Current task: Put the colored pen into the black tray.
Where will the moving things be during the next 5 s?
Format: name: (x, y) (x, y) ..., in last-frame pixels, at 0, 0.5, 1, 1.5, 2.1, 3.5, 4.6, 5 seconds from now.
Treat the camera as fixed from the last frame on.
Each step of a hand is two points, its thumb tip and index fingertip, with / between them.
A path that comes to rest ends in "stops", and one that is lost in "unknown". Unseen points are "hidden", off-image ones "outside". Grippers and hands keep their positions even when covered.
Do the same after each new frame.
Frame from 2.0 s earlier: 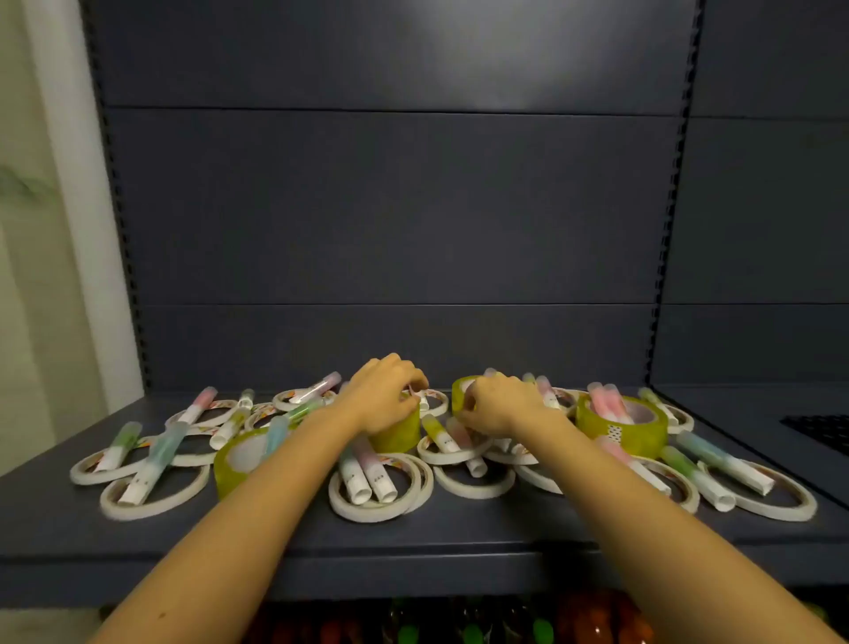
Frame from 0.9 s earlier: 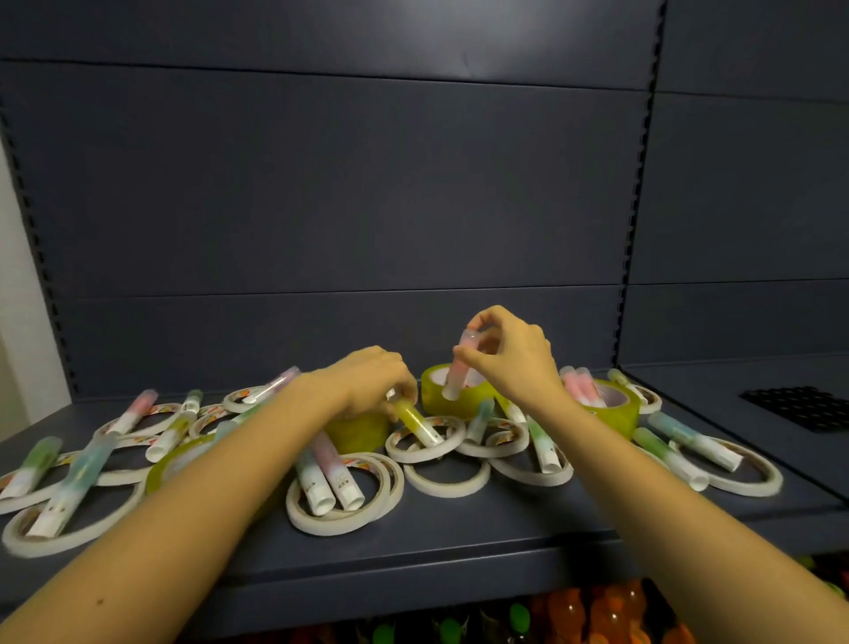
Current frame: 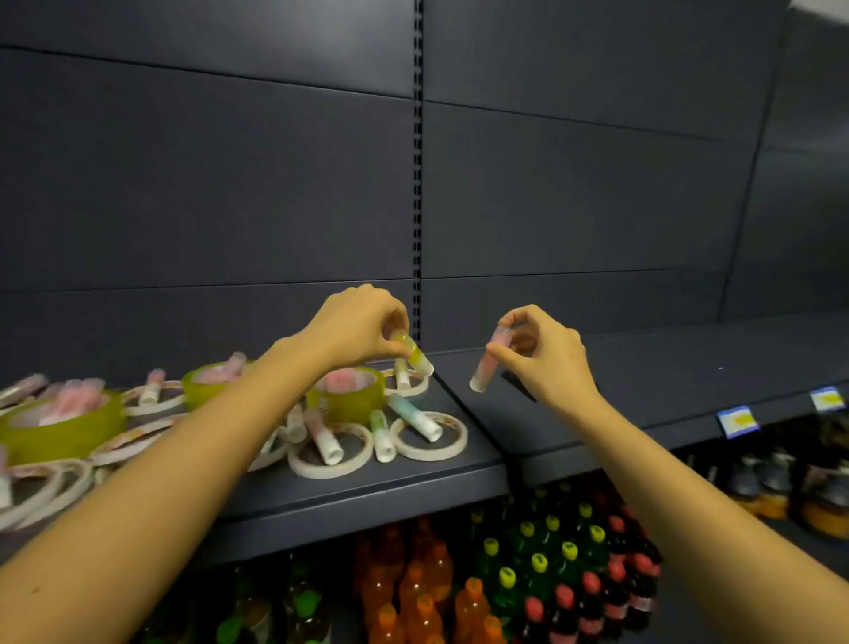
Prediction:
yellow pen: (415, 355) (522, 355) (509, 353) (513, 348) stops
pink pen: (490, 359) (595, 354) (560, 336) (547, 336) (537, 339) (529, 346) stops
green pen: (382, 436) (382, 436) (382, 436) (382, 436) (382, 436) (382, 436) (384, 445) (391, 392)
blue pen: (414, 417) (414, 417) (414, 417) (414, 417) (414, 417) (414, 417) (440, 395) (456, 376)
left hand: (416, 346)/(403, 333) (521, 335)/(511, 326) (511, 330)/(501, 325) (516, 325)/(506, 322) (521, 326)/(506, 333) (362, 342)/(353, 342) (390, 406)/(371, 384) (407, 354)/(384, 374)
right hand: (492, 343)/(499, 326) (595, 340)/(600, 324) (560, 327)/(561, 310) (547, 327)/(546, 310) (533, 329)/(535, 314) (452, 338)/(443, 344) (419, 358)/(436, 369) (448, 344)/(456, 347)

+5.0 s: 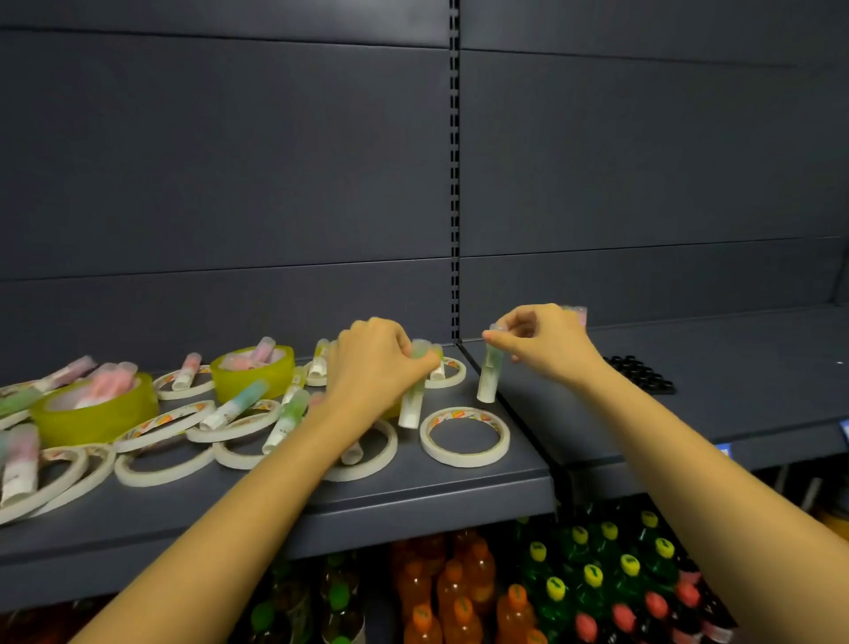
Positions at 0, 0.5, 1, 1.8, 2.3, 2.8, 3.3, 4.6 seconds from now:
green pen: (414, 385) (550, 348) (616, 331) (599, 336) stops
blue pen: (491, 368) (598, 337) (649, 325) (622, 329) (610, 336) stops
pink pen: (375, 362) (375, 362) (375, 362) (375, 362) (375, 362) (375, 362) (375, 362) (429, 324)
left hand: (433, 342)/(406, 364) (554, 322)/(541, 331) (620, 317)/(608, 313) (609, 304)/(585, 305) (599, 302)/(586, 288) (495, 291)/(483, 286) (358, 316)/(353, 316) (381, 349)/(356, 356)
right hand: (481, 330)/(492, 334) (600, 308)/(604, 303) (651, 303)/(650, 297) (622, 306)/(618, 298) (605, 310)/(601, 303) (598, 277)/(587, 270) (440, 317)/(434, 325) (427, 294)/(433, 286)

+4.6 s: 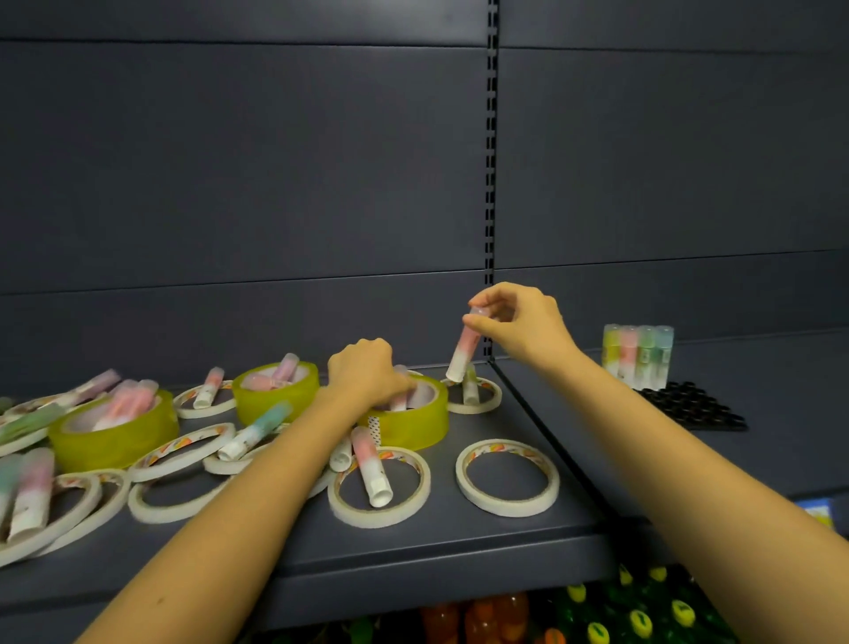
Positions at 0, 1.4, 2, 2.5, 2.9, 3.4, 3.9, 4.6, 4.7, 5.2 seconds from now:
pink pen: (399, 389) (694, 355) (681, 356) stops
pink pen: (466, 347) (735, 347) (721, 348) (702, 355) stops
pink pen: (370, 466) (370, 466) (370, 466) (370, 466) (370, 466) (370, 466) (370, 466) (393, 425) (403, 422) (430, 414)
left hand: (411, 370)/(385, 378) (703, 343)/(694, 331) (699, 327)/(679, 312) (696, 322)/(671, 310) (597, 301)/(579, 298) (427, 334)/(420, 338) (305, 367)/(288, 398) (344, 409)/(329, 419) (351, 418)/(336, 422) (359, 400)/(337, 411)
right hand: (464, 314)/(470, 304) (734, 329)/(734, 315) (723, 329)/(727, 312) (701, 337)/(702, 325) (698, 303)/(686, 310) (563, 329)/(549, 332) (367, 405)/(396, 412) (376, 389)/(395, 365) (390, 387)/(405, 362) (422, 364)/(432, 356)

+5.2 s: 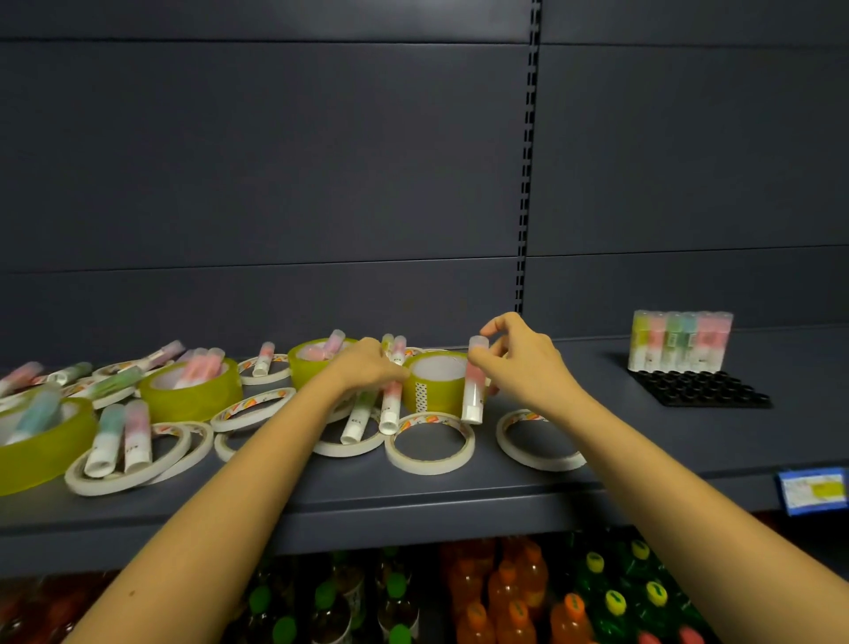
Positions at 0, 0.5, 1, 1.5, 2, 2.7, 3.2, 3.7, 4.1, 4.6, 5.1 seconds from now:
pink pen: (475, 381) (527, 361) (687, 336) (703, 339) (676, 345) (664, 346) stops
pink pen: (391, 402) (450, 347) (646, 334) (666, 347) (655, 350) (648, 345) stops
green pen: (359, 416) (359, 416) (359, 416) (359, 416) (359, 416) (359, 416) (359, 416) (359, 416) (365, 404) (398, 377) (530, 357)
blue pen: (316, 392) (316, 392) (316, 392) (316, 392) (316, 392) (316, 392) (316, 392) (316, 392) (316, 392) (304, 401) (472, 340)
left hand: (407, 370)/(387, 379) (450, 316)/(446, 315) (640, 311)/(629, 307) (662, 331)/(653, 324) (666, 319)/(646, 311) (592, 308)/(581, 306) (401, 328)/(392, 333) (283, 371)/(283, 382) (295, 359)/(295, 369) (337, 371)/(324, 372) (479, 329)/(470, 318)
right hand: (469, 337)/(477, 330) (528, 328)/(531, 324) (697, 310)/(701, 303) (711, 321)/(714, 309) (688, 326)/(688, 306) (660, 304)/(649, 288) (500, 328)/(490, 322) (362, 367)/(376, 354) (359, 362)/(380, 347) (400, 332)/(416, 319) (532, 322)/(538, 312)

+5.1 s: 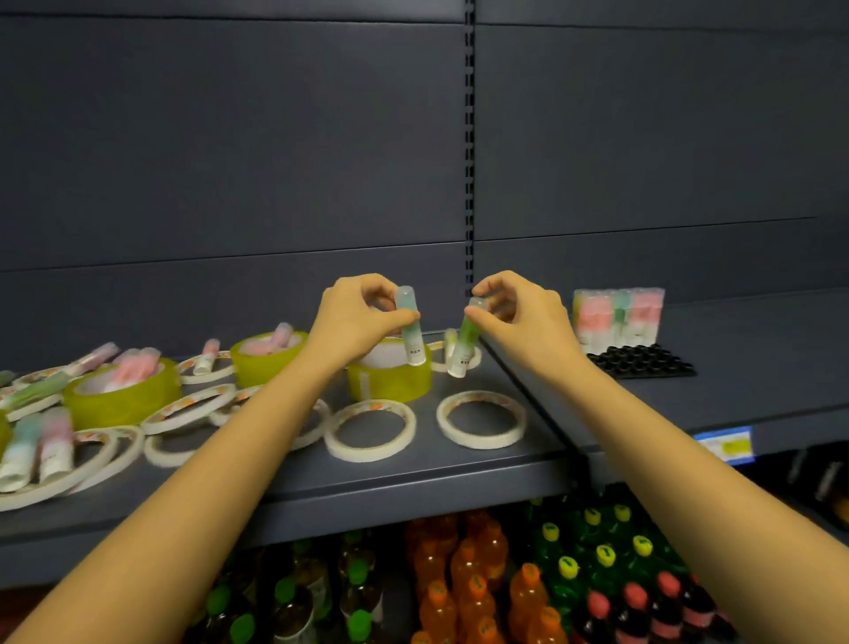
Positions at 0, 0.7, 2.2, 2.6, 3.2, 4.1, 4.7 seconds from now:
green pen: (466, 339) (684, 322) (632, 320) stops
blue pen: (410, 325) (640, 320) (617, 320) stops
yellow pen: (313, 374) (313, 374) (313, 374) (313, 374) (313, 374) (321, 320) (386, 306)
yellow pen: (452, 347) (452, 347) (452, 347) (452, 347) (453, 349) (453, 351) (488, 316)
left hand: (415, 314)/(407, 303) (653, 308)/(636, 298) (504, 294)/(490, 293) (374, 322)/(362, 328) (308, 350)/(292, 355) (332, 313)/(316, 317) (390, 305)/(378, 289)
right hand: (467, 305)/(472, 294) (685, 293)/(685, 276) (616, 265)/(617, 271) (486, 298)/(478, 300) (357, 331)/(364, 333) (438, 331)/(459, 325) (476, 299)/(490, 283)

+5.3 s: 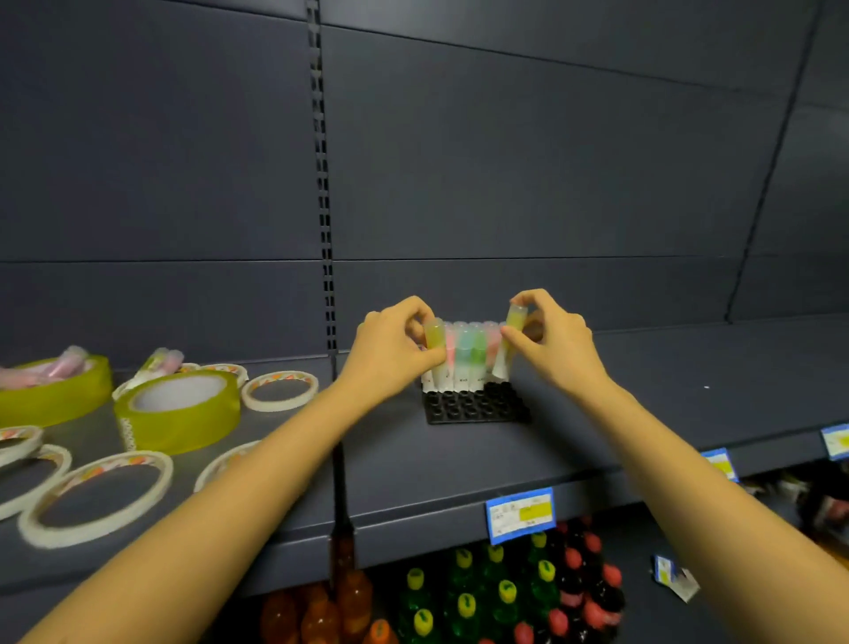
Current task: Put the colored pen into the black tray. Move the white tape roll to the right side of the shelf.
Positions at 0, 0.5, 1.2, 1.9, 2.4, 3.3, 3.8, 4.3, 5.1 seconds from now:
yellow pen: (436, 353) (497, 359) stops
yellow pen: (509, 341) (533, 349) (513, 353) (509, 355) stops
white tape roll: (239, 471) (239, 471) (239, 471) (239, 471) (260, 479) (418, 476) outside outside outside
white tape roll: (97, 498) (97, 498) (97, 498) (97, 498) (109, 497) (295, 433) (633, 443) (773, 430) (739, 381)
left hand: (440, 350)/(433, 335) (508, 345)/(497, 346) (495, 356)/(485, 347) (407, 324)/(397, 324) (102, 406)/(55, 469) (243, 423)/(183, 469) (601, 433)/(578, 465) (753, 411)/(731, 439) (724, 364)/(726, 376)
right hand: (501, 326)/(511, 307) (528, 337)/(531, 315) (508, 339)/(514, 314) (485, 311)/(480, 306) (275, 442)/(320, 437) (462, 437)/(513, 485) outside outside outside

